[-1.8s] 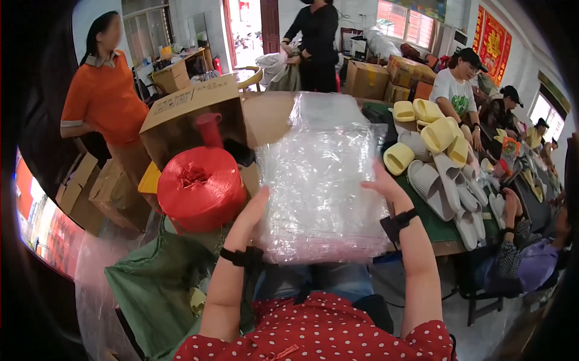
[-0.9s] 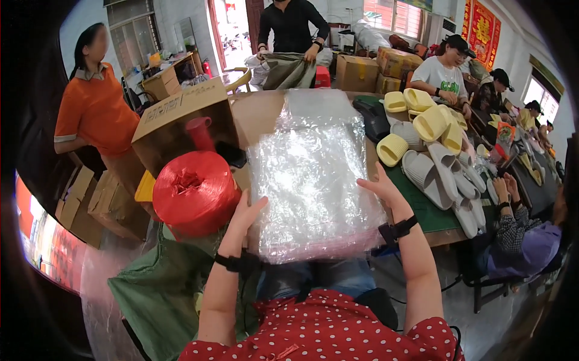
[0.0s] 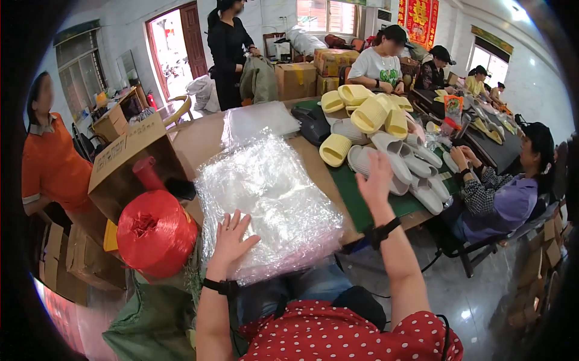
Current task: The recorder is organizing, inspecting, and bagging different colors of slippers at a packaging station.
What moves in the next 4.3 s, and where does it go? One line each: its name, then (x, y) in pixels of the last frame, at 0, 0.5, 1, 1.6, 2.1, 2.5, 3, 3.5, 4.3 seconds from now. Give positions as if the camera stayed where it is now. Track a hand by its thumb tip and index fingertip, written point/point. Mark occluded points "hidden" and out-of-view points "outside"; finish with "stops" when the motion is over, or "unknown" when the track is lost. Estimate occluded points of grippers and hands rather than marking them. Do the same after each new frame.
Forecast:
grey ribbed slipper: (394, 153) (408, 138) (423, 107) (253, 154) (245, 231) (251, 224) (248, 225) (305, 193) (344, 241)
grey ribbed slipper: hidden (411, 159) (411, 153) (306, 170) (280, 194) (280, 194) (276, 191) (336, 176) (316, 226)
right hand: (360, 173)/(371, 153) (425, 157)/(429, 145) (440, 141)/(446, 129) (313, 203)/(299, 180) (282, 255)/(266, 244) (293, 253)/(277, 236) (259, 215)/(271, 206) (319, 182)/(332, 188) (352, 250)/(354, 235)

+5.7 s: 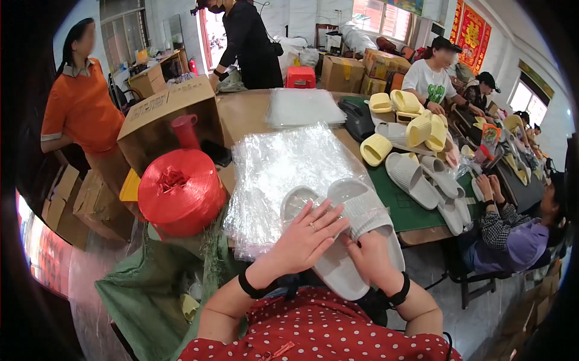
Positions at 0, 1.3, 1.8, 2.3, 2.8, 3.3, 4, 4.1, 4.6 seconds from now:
grey ribbed slipper: (321, 248) (285, 168) (284, 178) stops
grey ribbed slipper: (366, 221) (329, 159) (327, 186) stops
clear plastic bag: (308, 190) (308, 173) (300, 188) (301, 199) (304, 194) (303, 195) (308, 200) stops
left hand: (329, 240)/(344, 219) (331, 247)/(352, 235) (273, 215)/(250, 187) (264, 236)/(240, 209) (270, 228)/(263, 200) (251, 224)/(253, 199) (256, 234)/(258, 209) (255, 239)/(257, 212) (282, 233)/(292, 208)
right hand: (346, 241)/(351, 238) (300, 163)/(311, 171) (316, 220)/(315, 214) (356, 225)/(363, 206) (327, 240)/(327, 201) (355, 212)/(358, 207) (358, 243)/(354, 220) (371, 241)/(362, 229) (343, 230)/(335, 218)

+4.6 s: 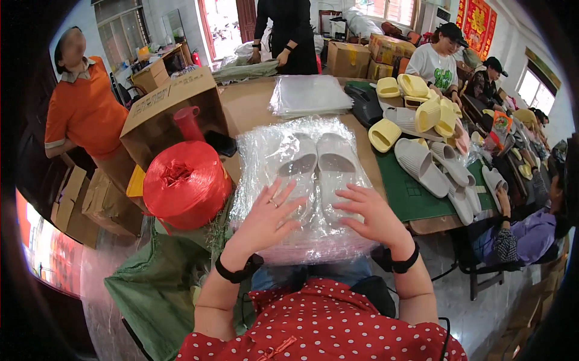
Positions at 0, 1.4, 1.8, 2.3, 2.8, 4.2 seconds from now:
grey ribbed slipper: (338, 173) (339, 177) (343, 165) (341, 164) (342, 161) (332, 165)
clear plastic bag: (316, 188) (317, 192) (319, 185) (321, 182) (324, 178) (311, 168)
left hand: (289, 223)/(298, 197) (275, 222)/(278, 209) (269, 216)/(267, 189) (260, 186)/(287, 197) (280, 201)/(282, 198) (270, 201)/(271, 197)
right hand: (350, 219)/(343, 206) (363, 212)/(359, 193) (371, 201)/(371, 169) (370, 191)/(375, 159) (371, 178)/(373, 153) (368, 192)/(382, 176)

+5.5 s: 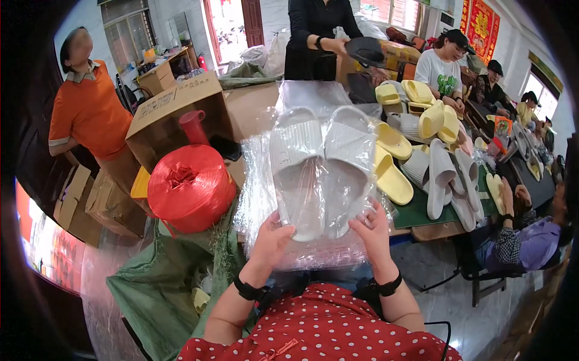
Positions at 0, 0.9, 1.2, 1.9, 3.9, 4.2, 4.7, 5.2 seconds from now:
grey ribbed slipper: (298, 173) (134, 280) (182, 302) hidden hidden hidden hidden hidden
grey ribbed slipper: (347, 171) (160, 267) (201, 294) hidden hidden hidden hidden hidden
black slipper: hidden (379, 172) (379, 172) (379, 172) (318, 165) (286, 202) (291, 203) (290, 206)
black slipper: hidden (324, 152) (324, 152) (324, 152) (332, 162) (328, 172) (316, 168) (317, 175)
clear plastic bag: (322, 173) (147, 274) (192, 299) hidden hidden hidden hidden hidden
left hand: (295, 227)/(293, 205) (172, 296)/(160, 292) (199, 306)/(197, 303) (284, 244)/(282, 223) (316, 238)/(316, 214) (317, 228)/(314, 214) (311, 230)/(310, 211) (311, 231)/(312, 216)
right hand: (352, 222)/(364, 204) (328, 237)/(333, 209) (320, 238)/(324, 210) (324, 238)/(330, 212) (358, 149)/(355, 149) (317, 193)/(326, 180) (308, 176)/(317, 175) (301, 199)/(311, 181)

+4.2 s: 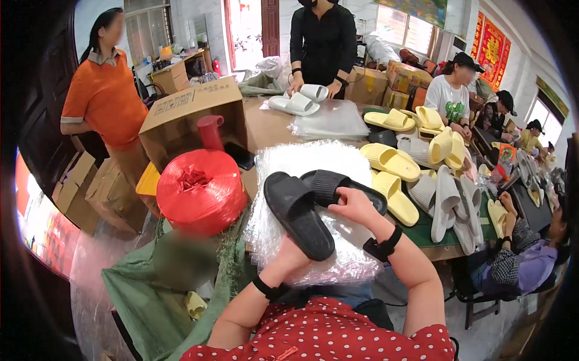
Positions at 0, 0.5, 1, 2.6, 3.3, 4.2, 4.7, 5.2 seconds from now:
black slipper: (298, 215) (302, 216) (301, 219) (436, 256) (407, 253) (334, 262) (313, 202) (305, 203)
black slipper: (342, 190) (331, 185) (330, 192) (417, 226) (426, 246) (375, 232) (354, 195) (343, 202)
left hand: (324, 242)/(322, 228) (318, 244)/(318, 226) (318, 245)/(319, 230) (324, 260)/(321, 236) (314, 237)/(315, 231) (343, 253)/(351, 235) (345, 263)/(361, 246) (299, 249)/(286, 214)
right hand: (328, 209)/(336, 197) (321, 192)/(329, 192) (311, 213)/(321, 196) (425, 247)/(423, 238) (415, 256)/(410, 245) (359, 256)/(368, 255) (337, 206)/(343, 205) (326, 244)/(334, 218)

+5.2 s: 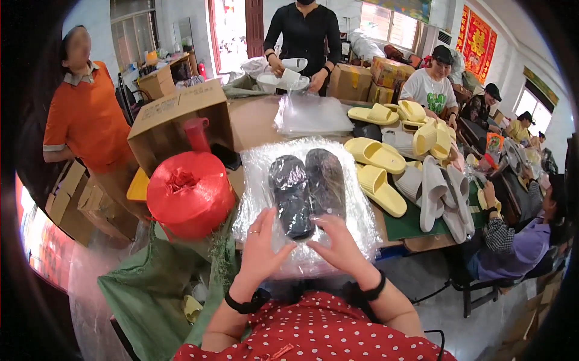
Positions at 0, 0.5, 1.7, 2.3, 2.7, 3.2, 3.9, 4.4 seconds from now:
black slipper: (327, 187) (327, 187) (327, 187) (327, 187) (327, 187) (327, 187) (327, 187) (333, 201)
left hand: (288, 244)/(273, 211) (260, 239)/(255, 218) (299, 251)/(299, 232) (296, 253)/(298, 233) (283, 245)/(278, 224) (261, 252)/(252, 231) (257, 247)/(265, 225) (268, 252)/(278, 246)
right hand: (314, 238)/(320, 212) (361, 217)/(367, 208) unknown

